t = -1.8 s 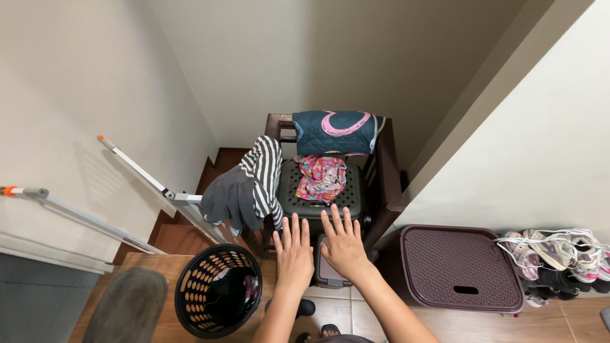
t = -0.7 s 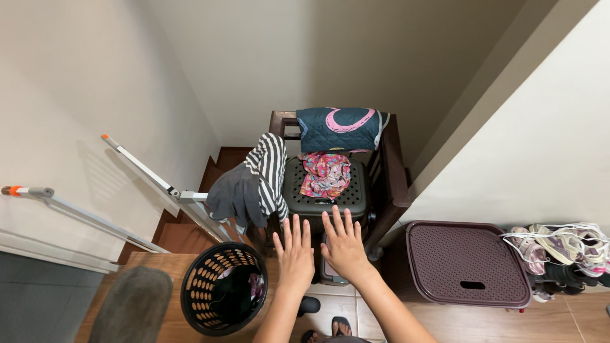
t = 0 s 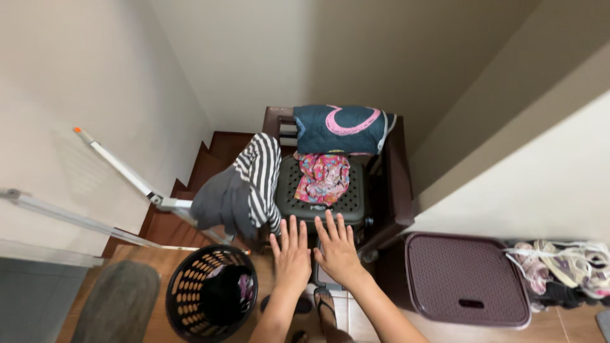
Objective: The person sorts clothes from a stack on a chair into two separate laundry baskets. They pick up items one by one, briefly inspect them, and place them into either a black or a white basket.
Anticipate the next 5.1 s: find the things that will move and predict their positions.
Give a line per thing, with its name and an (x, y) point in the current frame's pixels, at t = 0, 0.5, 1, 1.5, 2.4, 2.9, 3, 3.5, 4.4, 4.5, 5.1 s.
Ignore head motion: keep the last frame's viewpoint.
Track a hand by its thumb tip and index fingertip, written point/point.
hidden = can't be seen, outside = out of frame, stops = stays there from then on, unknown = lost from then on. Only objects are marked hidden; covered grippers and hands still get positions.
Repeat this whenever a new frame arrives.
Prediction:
grey and black-white striped garment: (240, 189) (240, 189) (251, 189) (269, 198) (457, 273) (484, 254) (474, 256) (454, 277) hidden hidden hidden
pink floral garment: (322, 179) (322, 179) (326, 178) (326, 205) (513, 252) (515, 252) (504, 257) (489, 266) hidden hidden hidden
left hand: (310, 251)/(301, 223) (255, 207)/(247, 200) (251, 211)/(247, 211) (269, 223)/(270, 222) (455, 271)/(453, 243) (472, 272)/(457, 242) (457, 272)/(444, 246) (348, 287)/(333, 272) (261, 331)/(249, 328) (258, 325)/(251, 326) (251, 325)/(234, 327)
right hand: (316, 251)/(318, 218) (334, 220)/(328, 213) (323, 210)/(326, 208) (332, 226)/(328, 224) (469, 272)/(471, 251) (496, 277)/(517, 256) (485, 287)/(509, 263) (358, 281)/(354, 255) (266, 309)/(259, 305) (262, 312)/(245, 306) (236, 305)/(229, 303)

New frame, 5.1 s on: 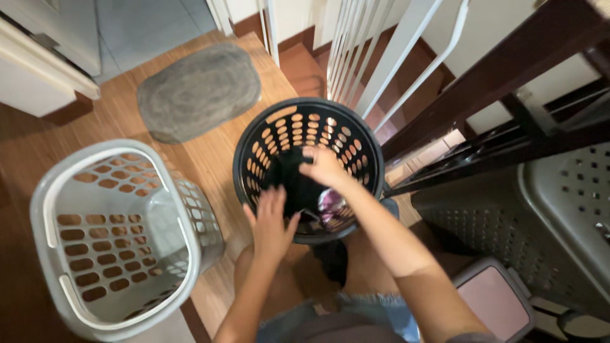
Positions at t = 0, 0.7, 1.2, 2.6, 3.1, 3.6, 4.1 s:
dark green garment: (289, 181) (172, 140) (87, 209) (142, 220) stops
dark green garment: hidden (307, 149) (301, 145) (120, 180) (133, 201) stops
round black laundry basket: (308, 170) (308, 170) (308, 170) (300, 163) (300, 191) (299, 200) (296, 196)
bunch of lilac and white clothes: (331, 205) (331, 205) (331, 205) (331, 205) (331, 205) (291, 182) (285, 179)
left hand: (299, 213)/(280, 191) (111, 156)/(115, 120) (32, 204)/outside (140, 173)/(47, 168) (233, 172)/(221, 158) (230, 187)/(218, 177) (229, 186)/(216, 176)
right hand: (302, 168)/(298, 156) (304, 135)/(301, 119) (313, 159)/(313, 154) (296, 227)/(300, 222) (287, 230)/(287, 226) (297, 189)/(301, 179) (268, 211)/(265, 204)

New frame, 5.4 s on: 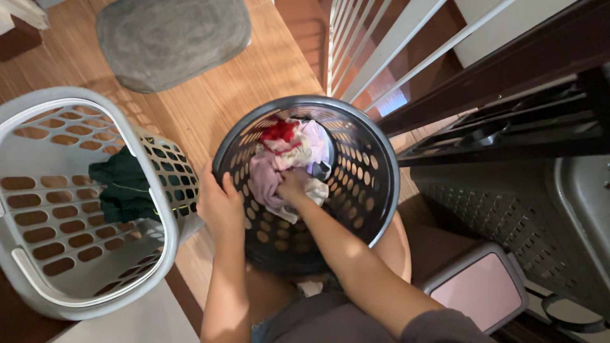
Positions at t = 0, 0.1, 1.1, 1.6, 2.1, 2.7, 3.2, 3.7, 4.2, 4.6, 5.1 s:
round black laundry basket: (306, 185) (304, 186) (335, 180) (329, 144) outside stops
bunch of lilac and white clothes: (289, 167) (287, 168) outside stops
dark green perforated hamper lid: (585, 214) (585, 214) (585, 214) (585, 214) outside outside outside outside outside outside outside
left hand: (225, 174)/(209, 161) (222, 175)/(204, 162) (237, 161)/(219, 140) (266, 130)/(236, 107) (609, 303)/outside outside outside outside outside outside outside
right hand: (276, 179)/(280, 175) (279, 173)/(278, 160) (387, 146)/(394, 116) (588, 271)/(607, 261) outside outside outside outside outside outside outside

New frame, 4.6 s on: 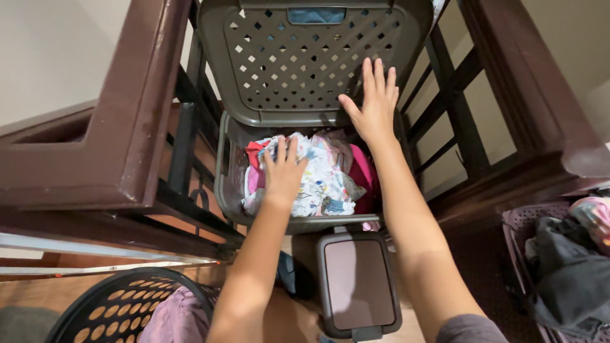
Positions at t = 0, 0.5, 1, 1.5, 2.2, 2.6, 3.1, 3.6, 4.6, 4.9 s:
dark green perforated hamper lid: (313, 59) (311, 70) (323, 66) (313, 46) stops
white cartoon-print garment: (307, 178) (266, 188) (133, 342) (181, 326) stops
pale pink floral garment: hidden (330, 189) (330, 189) (310, 181) (321, 135) (316, 162) outside outside outside outside
magenta garment: (362, 178) (362, 178) (362, 178) (362, 178) (362, 178) (362, 178) (362, 178) (362, 178) (362, 178) (357, 117)
left hand: (297, 166)/(305, 153) (235, 196)/(209, 175) outside/(67, 336) (275, 247)/(266, 222) (290, 245)/(273, 195) (310, 224)/(244, 173) outside/(587, 278) (589, 329)/(564, 297) (311, 232)/(307, 223) (308, 220)/(309, 216)
right hand: (340, 101)/(368, 61) (339, 114)/(360, 76) (330, 129)/(337, 101) (327, 186)/(317, 168) (342, 118)/(342, 104) (369, 167)/(363, 118) outside outside (356, 160)/(353, 164) (349, 165)/(350, 173)

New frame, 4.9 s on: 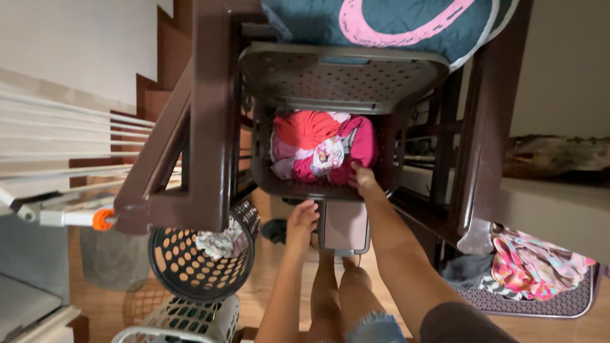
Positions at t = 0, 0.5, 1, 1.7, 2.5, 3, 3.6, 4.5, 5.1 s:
magenta garment: (358, 148) (344, 177) (365, 166) (399, 178) (411, 194) (479, 266) outside (555, 268) (555, 268)
light grey garment: hidden hidden hidden (346, 292) (330, 295) (332, 308) outside outside outside
small black garment: hidden hidden hidden (365, 175) (362, 191) (343, 212) (494, 278) outside outside
left hand: (311, 211)/(312, 203) (335, 200)/(324, 180) (369, 175)/(360, 166) (315, 268)/(301, 233) (394, 254)/(361, 213) (358, 265)/(345, 253) outside outside outside
right hand: (349, 157)/(350, 158) (376, 176)/(369, 177) (401, 237)/(401, 190) (497, 159)/(467, 153) (555, 229)/(519, 233) outside unknown

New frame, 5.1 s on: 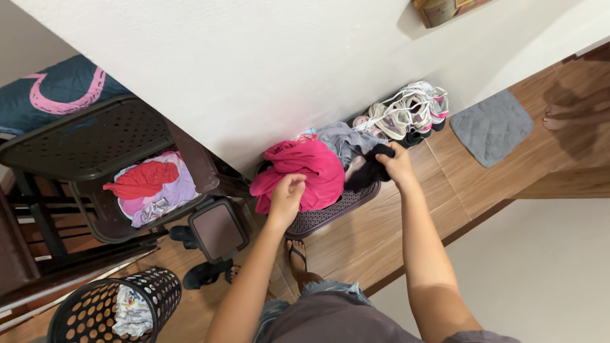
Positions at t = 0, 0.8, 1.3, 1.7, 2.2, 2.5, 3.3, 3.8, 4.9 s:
small black garment: (370, 168) (362, 141) (334, 170) (334, 170) (334, 170) (334, 170) (334, 170) hidden hidden
coral red garment: (143, 179) (143, 179) (143, 179) (143, 179) (143, 179) (142, 180) outside outside outside
left hand: (303, 184)/(304, 178) (281, 208)/(281, 203) (217, 247)/(217, 240) (164, 261)/(164, 254) (152, 235)/(153, 232) (159, 238)/(161, 234) (11, 312)/(16, 298) outside outside
right hand: (376, 156)/(380, 152) (367, 140)/(365, 133) (245, 224)/(244, 203) (187, 234)/(188, 227) (177, 201)/(170, 196) (163, 194)/(166, 192) (17, 242)/(9, 244) outside outside

